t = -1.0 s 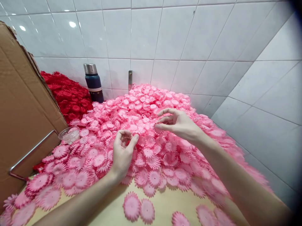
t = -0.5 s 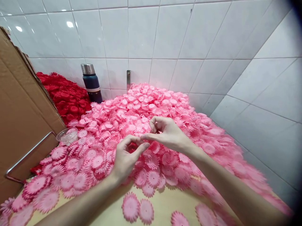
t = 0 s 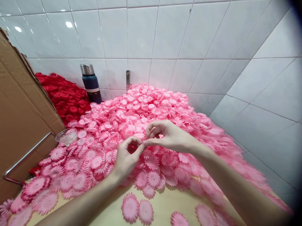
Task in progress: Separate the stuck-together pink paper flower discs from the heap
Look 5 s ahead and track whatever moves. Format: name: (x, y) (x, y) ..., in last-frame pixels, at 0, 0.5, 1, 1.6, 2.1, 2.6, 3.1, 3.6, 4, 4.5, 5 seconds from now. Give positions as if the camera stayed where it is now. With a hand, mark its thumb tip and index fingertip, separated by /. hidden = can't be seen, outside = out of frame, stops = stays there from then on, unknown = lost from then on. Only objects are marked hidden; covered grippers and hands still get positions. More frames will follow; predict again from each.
thin pink paper flower stack: (143, 141) (145, 141) (144, 141) (132, 136) (134, 137) (143, 141) (138, 138) (135, 135) (144, 136) (144, 137) (142, 135)
left hand: (147, 143)/(145, 146) (145, 143)/(146, 147) (143, 143)/(146, 146) (131, 137)/(133, 139) (136, 137)/(133, 134) (149, 145)/(147, 146) (135, 140)/(135, 145) (136, 134)/(130, 136) (143, 140)/(141, 141) (145, 141)/(143, 142) (139, 140)/(140, 142)
right hand: (145, 145)/(149, 141) (150, 142)/(150, 141) (148, 142)/(150, 141) (155, 117)/(160, 117) (149, 131)/(150, 124) (141, 143)/(145, 136) (145, 126)/(149, 122) (152, 125)/(154, 122) (147, 135)/(148, 128) (146, 136)/(150, 127) (147, 136)/(150, 128)

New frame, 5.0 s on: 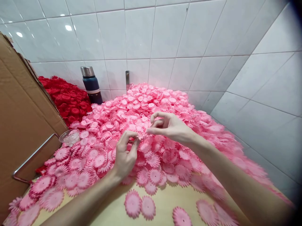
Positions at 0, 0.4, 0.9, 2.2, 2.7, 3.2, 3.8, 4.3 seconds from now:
thick pink paper flower stack: (182, 217) (182, 217) (182, 217) (170, 174) (148, 135) (147, 133) (148, 141) (148, 136)
left hand: (139, 138)/(141, 140) (133, 131)/(125, 120) (157, 160)/(155, 133) (146, 143)/(146, 138) (146, 138)/(145, 134) (145, 137)/(144, 135) (144, 137)/(144, 135) (148, 141)/(145, 131)
right hand: (147, 134)/(150, 127) (157, 114)/(155, 108) (179, 188)/(177, 192) (178, 189)/(172, 181) (151, 142)/(153, 139) (151, 136)/(149, 132) (154, 144)/(142, 137) (153, 127)/(150, 129)

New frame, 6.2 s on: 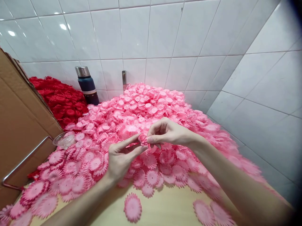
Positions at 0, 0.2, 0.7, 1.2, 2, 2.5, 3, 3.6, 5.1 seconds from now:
thick pink paper flower stack: (144, 139) (145, 137) (144, 138) (142, 139) (146, 144) (142, 143) (147, 145) (149, 145) (143, 144)
left hand: (144, 148)/(140, 134) (142, 143)/(138, 135) (144, 142)/(145, 143) (138, 143)/(139, 151) (146, 145)/(147, 148) (141, 142)/(141, 148) (143, 145)/(142, 153) (147, 150)/(148, 157) (143, 146)/(145, 150)
right hand: (148, 143)/(149, 145) (150, 140)/(149, 141) (147, 143)/(148, 144) (153, 136)/(157, 137) (149, 148)/(150, 149) (143, 149)/(150, 148) (157, 142)/(166, 144) (154, 143)/(162, 142) (150, 140)/(148, 147)

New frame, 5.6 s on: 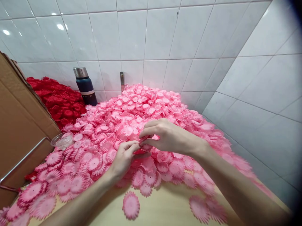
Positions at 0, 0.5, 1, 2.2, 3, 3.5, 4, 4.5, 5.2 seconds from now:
thick pink paper flower stack: (143, 144) (140, 141) (138, 141) (174, 200) (169, 191) stops
small pink paper flower stack: hidden hidden hidden (178, 101) (148, 116) (149, 115) (153, 117) (147, 109) (150, 117)
left hand: (143, 143)/(149, 149) (136, 141)/(144, 147) (135, 139)/(141, 147) (182, 221)/(175, 204) (154, 126)/(150, 118) (151, 121)/(147, 115) (154, 116)/(151, 118) (146, 112)/(142, 115) (154, 116)/(149, 121)
right hand: (145, 139)/(143, 145) (137, 129)/(141, 128) (133, 128)/(137, 127) (180, 96)/(175, 104) (146, 119)/(147, 116) (155, 124)/(153, 118) (153, 118)/(156, 122) (165, 105)/(165, 110) (148, 125)/(151, 125)

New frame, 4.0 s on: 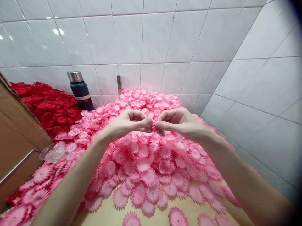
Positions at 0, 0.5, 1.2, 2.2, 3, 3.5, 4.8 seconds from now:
small pink paper flower stack: (154, 126) (147, 117) (151, 126) (153, 125) (153, 119) (154, 120) (155, 126)
left hand: (156, 125)/(151, 127) (146, 121)/(142, 124) (155, 126)/(150, 131) (156, 125)/(152, 132) (150, 120)/(145, 126) (153, 118)/(149, 133) (157, 131)/(151, 132)
right hand: (155, 128)/(158, 131) (167, 112)/(167, 117) (150, 136)/(152, 135) (156, 127)/(154, 137) (178, 114)/(183, 122) (173, 113)/(175, 120) (152, 138)/(157, 136)

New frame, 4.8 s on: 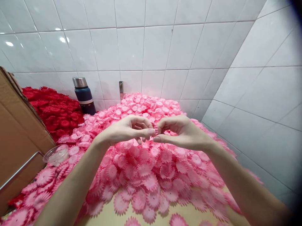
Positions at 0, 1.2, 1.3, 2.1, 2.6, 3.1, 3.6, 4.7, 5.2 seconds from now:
small pink paper flower stack: (156, 131) (154, 125) (154, 125) (149, 126) (152, 128) (153, 128) (152, 125) (157, 126) (155, 123)
left hand: (158, 136)/(153, 137) (153, 131)/(148, 134) (151, 129)/(146, 133) (151, 126)/(147, 134) (157, 128)/(155, 132) (157, 128)/(157, 133) (155, 127)/(153, 135) (159, 126)/(158, 129) (158, 123)/(157, 127)
right hand: (153, 143)/(159, 140) (166, 123)/(170, 131) (170, 117)/(176, 127) (152, 121)/(155, 129) (152, 133)/(154, 135) (153, 129)/(154, 136) (154, 128)/(154, 137) (157, 129)/(156, 134) (157, 128)/(154, 134)

